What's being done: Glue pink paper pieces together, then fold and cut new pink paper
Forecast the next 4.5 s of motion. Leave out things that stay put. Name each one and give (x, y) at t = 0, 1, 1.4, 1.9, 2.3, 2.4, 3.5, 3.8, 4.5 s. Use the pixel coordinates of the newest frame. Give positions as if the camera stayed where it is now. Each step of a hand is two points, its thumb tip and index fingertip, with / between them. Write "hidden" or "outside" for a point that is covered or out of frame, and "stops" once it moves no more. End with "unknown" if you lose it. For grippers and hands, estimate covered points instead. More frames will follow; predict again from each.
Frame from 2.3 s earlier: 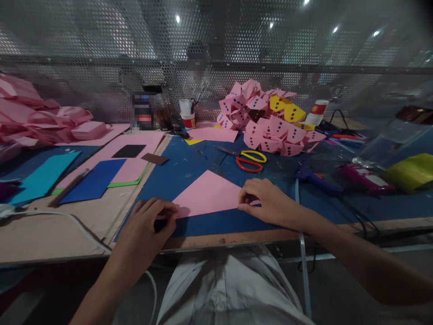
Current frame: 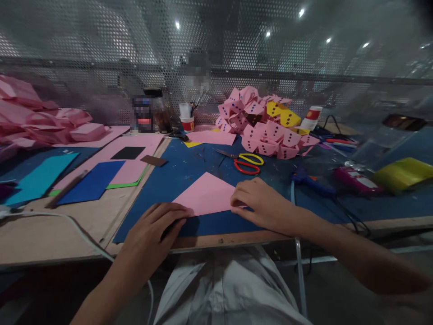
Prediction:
left hand: (186, 220)/(192, 213) (194, 211)/(197, 208) (195, 214)/(201, 209) (198, 212)/(197, 212) (199, 208)/(194, 213) (199, 208)/(194, 214) (194, 208)/(190, 208) (193, 207)/(189, 209) (198, 213)/(204, 211)

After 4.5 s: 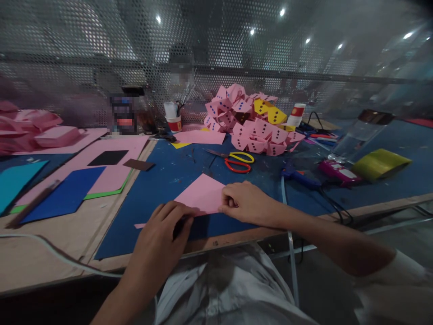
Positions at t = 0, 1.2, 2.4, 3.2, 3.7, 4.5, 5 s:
left hand: (189, 217)/(197, 215) (200, 212)/(208, 214) stops
right hand: (222, 208)/(227, 208) (219, 206)/(220, 207) (227, 205)/(227, 207) (229, 205)/(230, 207) (233, 205)/(233, 206) (247, 203)/(247, 204) (256, 202)/(255, 202)

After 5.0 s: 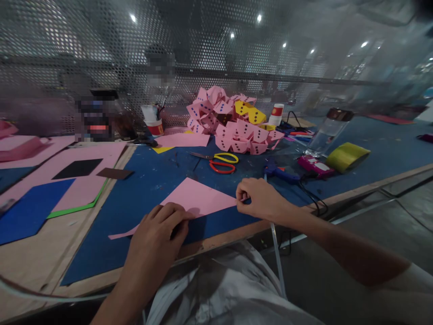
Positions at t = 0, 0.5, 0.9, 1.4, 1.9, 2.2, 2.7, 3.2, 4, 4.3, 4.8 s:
left hand: (184, 219)/(193, 218) (185, 219)/(193, 218) (184, 218)/(192, 219) (185, 215)/(193, 212) (177, 220)/(182, 218) (173, 222)/(179, 219) (165, 224)/(170, 222) (162, 224)/(166, 223) stops
right hand: (241, 201)/(240, 202) (249, 199)/(247, 199) (226, 203)/(224, 204) (213, 210)/(214, 209) stops

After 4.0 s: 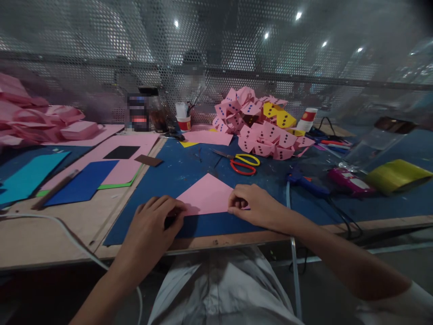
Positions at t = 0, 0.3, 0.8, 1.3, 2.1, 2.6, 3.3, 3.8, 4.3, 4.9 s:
left hand: (183, 211)/(185, 211) (184, 211)/(185, 211) (183, 212)/(184, 211) (177, 213)/(181, 212) (171, 213)/(175, 211) (165, 214)/(170, 211) (155, 216)/(158, 213) (150, 216)/(154, 212) (133, 215)/(137, 210) (168, 219)/(175, 212)

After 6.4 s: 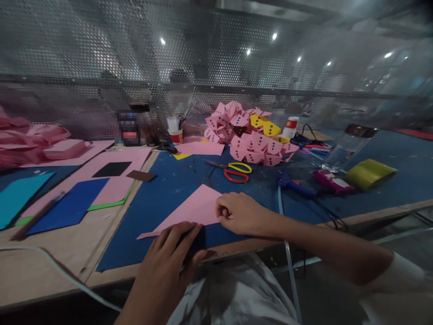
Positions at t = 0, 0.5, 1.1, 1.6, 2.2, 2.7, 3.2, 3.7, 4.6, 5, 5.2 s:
left hand: (202, 248)/(203, 225) (200, 252)/(200, 226) (197, 252)/(198, 225) (177, 254)/(178, 227) (174, 243)/(177, 230) (189, 232)/(197, 222) (189, 225)/(191, 224) (190, 226)/(189, 226) (185, 223)/(182, 224) (174, 225)/(172, 224) (170, 223)/(168, 224)
right hand: (224, 217)/(220, 218) (242, 214)/(237, 215) (256, 211)/(247, 213) (261, 210)/(248, 212) (234, 222)/(233, 220) (235, 217)/(235, 220) (224, 221)/(226, 220) (221, 221)/(223, 219) (233, 211)/(236, 212) (235, 210)/(237, 211) (237, 210)/(238, 211)

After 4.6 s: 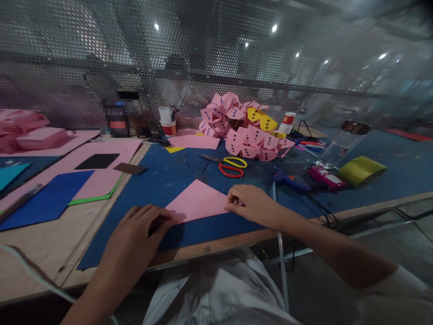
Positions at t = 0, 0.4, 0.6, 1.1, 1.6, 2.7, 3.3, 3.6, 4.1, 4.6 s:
left hand: (176, 218)/(173, 219) (164, 220)/(163, 220) (159, 219)/(157, 220) (159, 219)/(156, 220) (153, 218)/(156, 219) (168, 241)/(177, 222) (188, 255)/(193, 229) (197, 250)/(193, 218) (196, 249)/(194, 219) (194, 247)/(196, 218)
right hand: (226, 206)/(230, 207) (229, 205)/(230, 206) (231, 205)/(232, 206) (235, 204)/(233, 205) (241, 203)/(236, 205) (251, 203)/(236, 208) (248, 206)/(236, 209) (246, 209)/(238, 211) (224, 221)/(219, 217) (209, 228)/(211, 218)

